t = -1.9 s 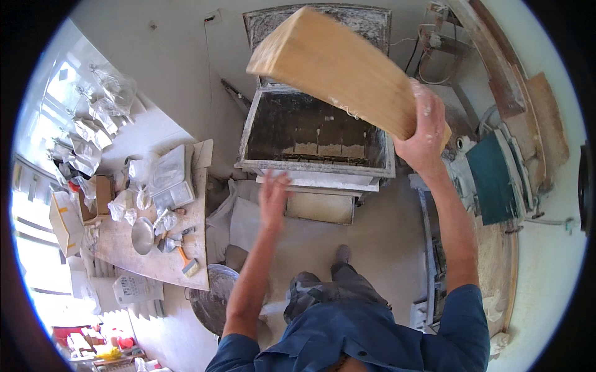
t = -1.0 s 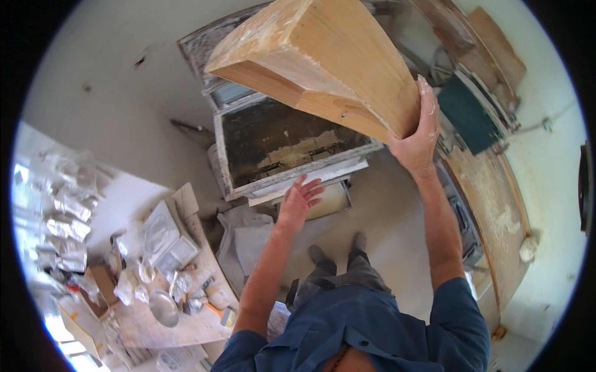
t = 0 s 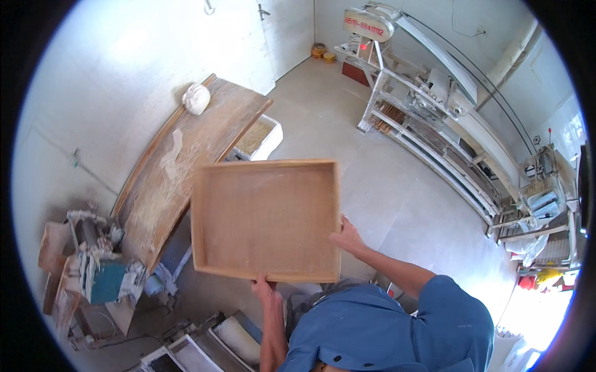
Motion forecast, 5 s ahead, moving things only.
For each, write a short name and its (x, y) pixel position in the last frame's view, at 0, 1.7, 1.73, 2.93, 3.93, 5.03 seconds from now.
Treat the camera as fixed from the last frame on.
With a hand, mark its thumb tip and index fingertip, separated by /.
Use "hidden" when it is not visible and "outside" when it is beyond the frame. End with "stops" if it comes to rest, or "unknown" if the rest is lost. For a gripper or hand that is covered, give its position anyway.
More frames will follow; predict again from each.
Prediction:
shallow wooden tray: (266, 220) (346, 100) stops
bunch of noodle strands and dough sheet scraps: (166, 181) (166, 181) (166, 181) (166, 181) (142, 205) (143, 195)
left hand: (265, 273)/(255, 268) (250, 108)/(239, 106) (250, 112)/(240, 107) (165, 244)/(158, 251) (163, 227)/(154, 237) (148, 200)/(145, 196)
right hand: (331, 236)/(338, 216) (328, 106)/(325, 110) (325, 102)/(322, 106) (186, 137)/(186, 136) (146, 212)/(142, 212) (166, 201)/(162, 184)

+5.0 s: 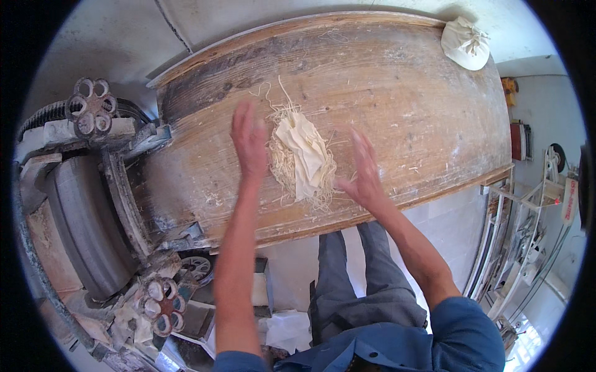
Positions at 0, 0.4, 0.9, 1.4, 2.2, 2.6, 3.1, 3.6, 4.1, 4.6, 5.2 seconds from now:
bunch of noodle strands and dough sheet scraps: (302, 156) (296, 157) (309, 156) outside hidden hidden hidden hidden hidden hidden hidden
small handful of dough crumbs: hidden hidden hidden hidden (240, 209) (240, 209) (240, 209) (240, 209) (240, 209) (240, 209) (259, 211)
left hand: (264, 121)/(256, 101) (293, 154)/(292, 138) (280, 188)/(266, 166) outside (268, 315)/(263, 309) (258, 272)/(249, 265) (289, 283)/(283, 274) (325, 311)/(323, 306) (337, 313)/(336, 307) (314, 298)/(315, 293) (323, 308)/(322, 302)
right hand: (328, 179)/(348, 134) (289, 180)/(292, 149) (315, 185)/(310, 158) outside (403, 185)/(412, 168) (431, 168)/(446, 165) (385, 155)/(389, 127) (278, 155)/(267, 137) (251, 230)/(234, 231) (433, 195)/(413, 165) (266, 245)/(241, 245)

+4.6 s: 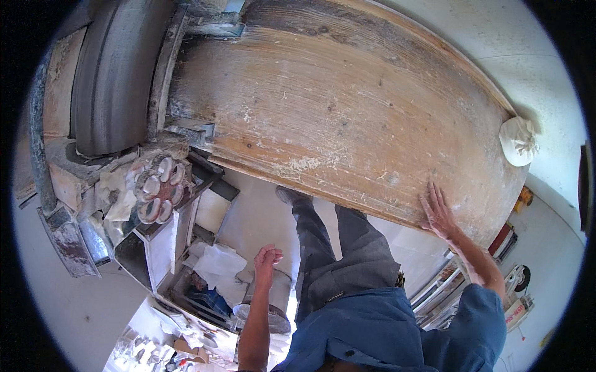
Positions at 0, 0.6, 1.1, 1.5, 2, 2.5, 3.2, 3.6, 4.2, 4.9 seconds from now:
small handful of dough crumbs: (305, 165) (305, 160) (304, 156) (304, 153) (191, 197) (105, 240) hidden hidden hidden hidden
left hand: (272, 250)/(275, 246) (274, 263)/(275, 257) (273, 265)/(275, 259) (274, 268)/(276, 260) (231, 279)/(233, 273) (151, 303)/(150, 294) (123, 274)/(120, 265) (121, 269)/(123, 264) (125, 258)/(129, 253) (122, 241)/(126, 244)
right hand: (418, 227)/(420, 194) (263, 180)/(241, 168) (293, 170)/(254, 156) (299, 170)/(295, 166) (365, 125)/(366, 123) (101, 265)/(98, 257) (128, 274)/(124, 277) (128, 269)/(123, 271) (130, 258)/(121, 260) (140, 257)/(139, 257)

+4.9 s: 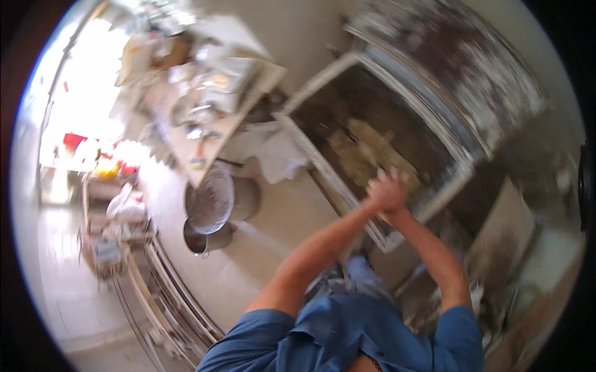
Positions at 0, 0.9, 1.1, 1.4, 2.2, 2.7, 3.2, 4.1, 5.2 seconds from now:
round metal scoop with wrapped handle: (183, 109) (183, 109) (183, 109) (183, 109) (183, 109) (179, 111) (152, 157) (138, 213) (120, 125)
left hand: (400, 177)/(390, 167) (323, 233)/(338, 205) (151, 334)/(140, 337) (105, 326)/(98, 335) (232, 310)/(237, 310) (238, 304)/(241, 303) (191, 314)/(193, 312) (165, 293)/(167, 292) (132, 223)/(134, 224)
right hand: (368, 195)/(367, 184) (391, 174)/(395, 174) (391, 184)/(393, 186) (342, 197)/(344, 197) (221, 103)/(219, 96) (188, 120)/(188, 118) (157, 190)/(158, 190) (139, 227)/(140, 228) (117, 136)/(120, 134)

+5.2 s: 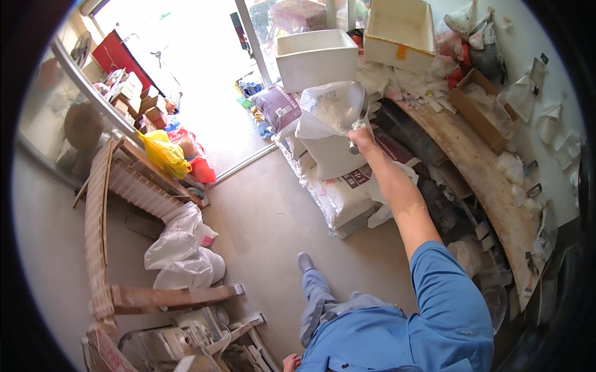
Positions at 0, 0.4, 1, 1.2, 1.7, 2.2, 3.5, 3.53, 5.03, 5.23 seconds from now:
round metal scoop with wrapped handle: (343, 110) (340, 114) (335, 120) (337, 115) (335, 119) (345, 118) outside outside hidden hidden
left hand: (292, 348)/(295, 347) (237, 287)/(240, 286) (246, 264)/(249, 264) (250, 273)/(252, 274) (258, 268)/(261, 267) (260, 275)/(262, 275) (304, 340)/(303, 338) (311, 342)/(310, 340) (468, 368)/(465, 369) (476, 358)/(473, 360)
right hand: (349, 137)/(352, 137) (336, 137)/(338, 139) (345, 143)/(345, 145) (332, 135)/(333, 137) (346, 151)/(346, 153) (360, 160)/(359, 159) outside outside unknown

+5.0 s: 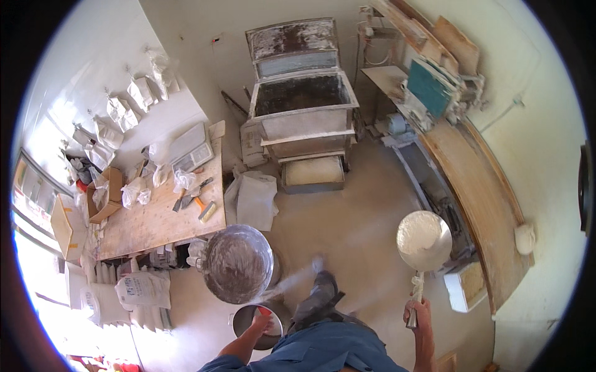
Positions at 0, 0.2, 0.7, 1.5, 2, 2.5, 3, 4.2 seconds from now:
round metal scoop with wrapped handle: (424, 241) (391, 177) (311, 82) (330, 79) (333, 72) (289, 89) (284, 107) (462, 160)
left hand: (272, 316)/(273, 320) (268, 301)/(269, 304) (266, 214)/(269, 214) (283, 183)/(286, 185) (277, 182)/(279, 185) (255, 191)/(258, 192) (252, 195)/(254, 197) (277, 145)/(278, 147)
right hand: (412, 303)/(412, 294) (394, 239)/(392, 232) (328, 113)/(328, 113) (350, 96)/(350, 96) (351, 93)/(353, 90) (307, 108)/(308, 107) (308, 111)/(308, 109) (442, 169)/(441, 172)

